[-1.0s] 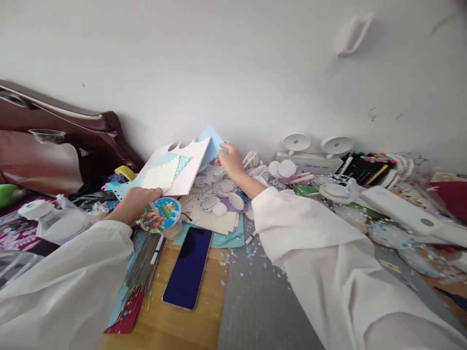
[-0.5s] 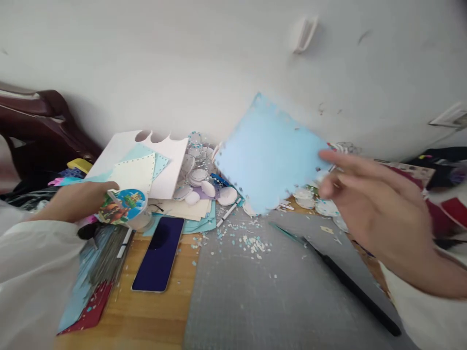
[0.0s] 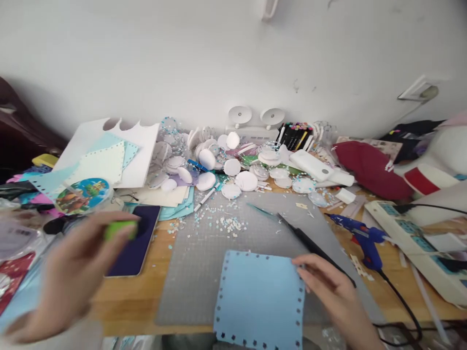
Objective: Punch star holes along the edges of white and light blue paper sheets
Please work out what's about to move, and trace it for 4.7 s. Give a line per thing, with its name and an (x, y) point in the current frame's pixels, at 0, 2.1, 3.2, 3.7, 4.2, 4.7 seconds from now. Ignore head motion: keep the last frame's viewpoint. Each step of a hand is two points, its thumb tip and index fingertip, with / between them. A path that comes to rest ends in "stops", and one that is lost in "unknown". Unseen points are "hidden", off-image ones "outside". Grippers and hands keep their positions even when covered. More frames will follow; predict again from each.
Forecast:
light blue paper sheet with star holes: (260, 299) hidden (230, 280) stops
small green paper punch: (120, 230) (204, 224) (253, 215) (250, 220) (241, 237) (241, 239)
right hand: (298, 268)/(293, 265) (203, 233)/(203, 223) (252, 219)/(246, 212) (244, 230)/(243, 221) (237, 251)/(232, 234) (239, 251)/(234, 234)

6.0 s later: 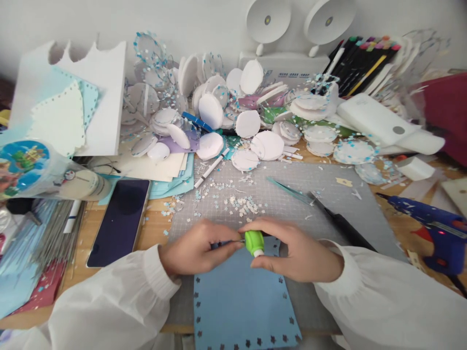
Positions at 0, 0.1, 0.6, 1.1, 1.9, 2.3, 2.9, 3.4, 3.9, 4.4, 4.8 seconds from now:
light blue paper sheet with star holes: (244, 297) (243, 298) (241, 298) (239, 301) (237, 293) (236, 293) (230, 292) (229, 292) (231, 288) (238, 301) (238, 298)
small green paper punch: (254, 242) (254, 243) (254, 241) (254, 244) (253, 243) (252, 240) (254, 242) (253, 241) (251, 241) (242, 251) (244, 259)
left hand: (241, 246)/(242, 255) (239, 247)/(242, 255) (239, 247)/(234, 251) (263, 267)/(242, 241) (250, 254)/(238, 238) (254, 264)/(239, 234) (232, 245)/(229, 247) (232, 246)/(230, 248) (234, 246)/(231, 245) (243, 262)/(243, 247) (242, 272)/(244, 253)
right hand: (251, 264)/(241, 233) (250, 264)/(241, 234) (248, 253)/(247, 243) (253, 252)/(253, 249) (255, 248)/(255, 248) (249, 248)/(250, 242) (247, 260)/(244, 238) (247, 259)/(245, 236) (249, 251)/(249, 240) (250, 267)/(250, 244) (284, 189)/(284, 185)

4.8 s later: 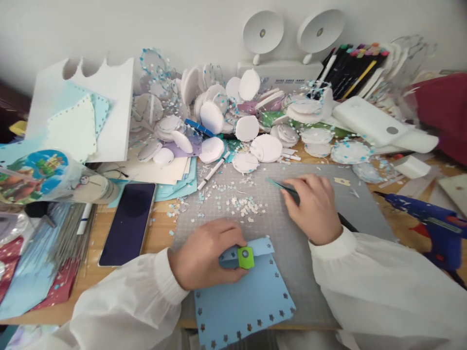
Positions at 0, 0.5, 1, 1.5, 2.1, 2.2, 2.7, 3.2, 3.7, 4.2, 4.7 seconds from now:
teal tweezers: (285, 187) (276, 198) (296, 196) (285, 202) (277, 217) (276, 219) (275, 222) (289, 208) (289, 209) (282, 235) (284, 244)
right hand: (283, 190)/(283, 185) (272, 208)/(274, 202) (287, 202)/(295, 197) (270, 207)/(272, 204) (265, 220)/(266, 216) (265, 222)/(266, 219) (265, 228)/(266, 223) (280, 212)/(285, 209) (279, 213)/(284, 211) (269, 244)/(271, 243) (269, 252)/(270, 251)

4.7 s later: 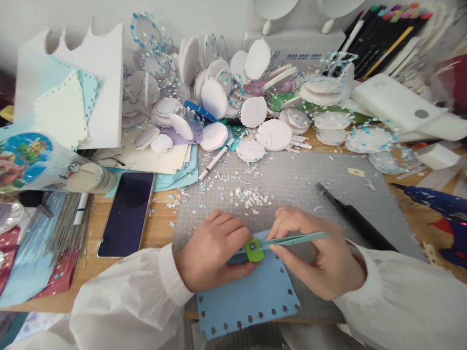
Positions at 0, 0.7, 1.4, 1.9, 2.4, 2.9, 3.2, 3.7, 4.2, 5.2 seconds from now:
small green paper punch: (254, 250) (254, 250) (253, 248) (252, 243) (253, 246) (253, 248) (253, 247) (253, 247) (253, 247) (244, 227)
teal tweezers: (293, 239) (277, 217) (331, 181) (293, 224) (290, 227) (289, 217) (298, 200) (302, 191) (314, 193) (314, 221)
left hand: (256, 260)/(253, 243) (258, 261)/(253, 244) (256, 258)/(251, 243) (255, 255)/(251, 241) (257, 257)/(251, 244) (257, 257)/(250, 244) (256, 257)/(252, 243) (256, 258)/(253, 243) (257, 258)/(253, 243) (250, 237)/(245, 221)
right hand: (277, 247)/(278, 246) (267, 222)/(276, 225) (307, 183)/(312, 182) (280, 231)/(280, 230) (274, 234)/(273, 237) (273, 224)/(274, 227) (285, 205)/(288, 204) (288, 197)/(292, 192) (302, 200)/(306, 194) (295, 226)/(303, 222)

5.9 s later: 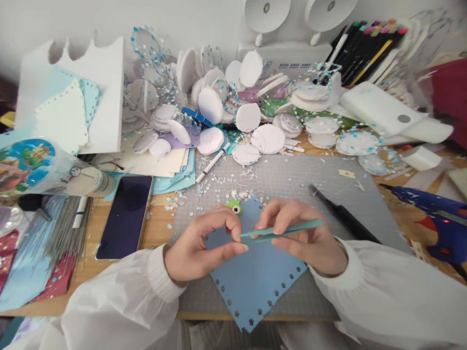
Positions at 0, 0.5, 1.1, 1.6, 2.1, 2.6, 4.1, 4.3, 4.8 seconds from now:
light blue paper sheet with star holes: (251, 263) (251, 263) (251, 263) (241, 268) (235, 290) (227, 294) (226, 283) stops
small green paper punch: (233, 207) (233, 207) (233, 207) (248, 215) (265, 230) (261, 233) (262, 230) stops
teal tweezers: (283, 229) (320, 186) (291, 173) stops
left hand: (248, 247)/(238, 244) (233, 232)/(227, 237) (223, 221)/(209, 223) (228, 225)/(233, 228) (234, 236)/(237, 238) (230, 242)/(233, 245) (231, 236)/(234, 238) (231, 236)/(233, 238) (228, 233)/(230, 233)
right hand: (272, 242)/(277, 239) (309, 185)/(310, 185) (291, 182)/(292, 168) (257, 232)/(245, 213) (273, 253)/(260, 230) (266, 260)/(252, 228) (261, 260)/(249, 233) (259, 259)/(248, 231) (255, 249)/(251, 233)

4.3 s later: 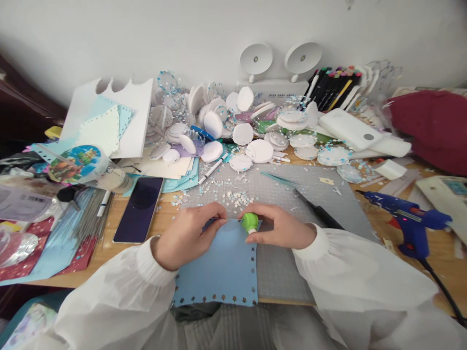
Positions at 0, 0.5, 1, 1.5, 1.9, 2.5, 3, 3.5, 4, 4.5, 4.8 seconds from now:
light blue paper sheet with star holes: (218, 262) (216, 261) (224, 269) (224, 270) (222, 269) (220, 268) (222, 262) (226, 263) stops
small green paper punch: (250, 223) (248, 222) (248, 225) (245, 230) (244, 230) (243, 229) (240, 225) (236, 232) stops
teal tweezers: (279, 179) (279, 179) (279, 179) (279, 179) (279, 179) (279, 179) (279, 179) (274, 175) (264, 191) (257, 206) (255, 204)
left hand: (222, 220)/(225, 223) (220, 218)/(222, 220) (249, 238)/(237, 223) (246, 238)/(232, 228) (244, 237)/(233, 229) (241, 236)/(232, 227) (243, 230)/(231, 225) (237, 239)/(232, 223) (240, 235)/(230, 227) stops
right hand: (245, 241)/(238, 221) (242, 233)/(239, 221) (241, 232)/(247, 231) (244, 232)/(249, 235) (244, 232)/(245, 234) (241, 231)/(243, 233) (234, 233)/(232, 221) (277, 179)/(277, 175) (265, 188)/(266, 186) (252, 212)/(252, 208) (251, 205)/(254, 206)

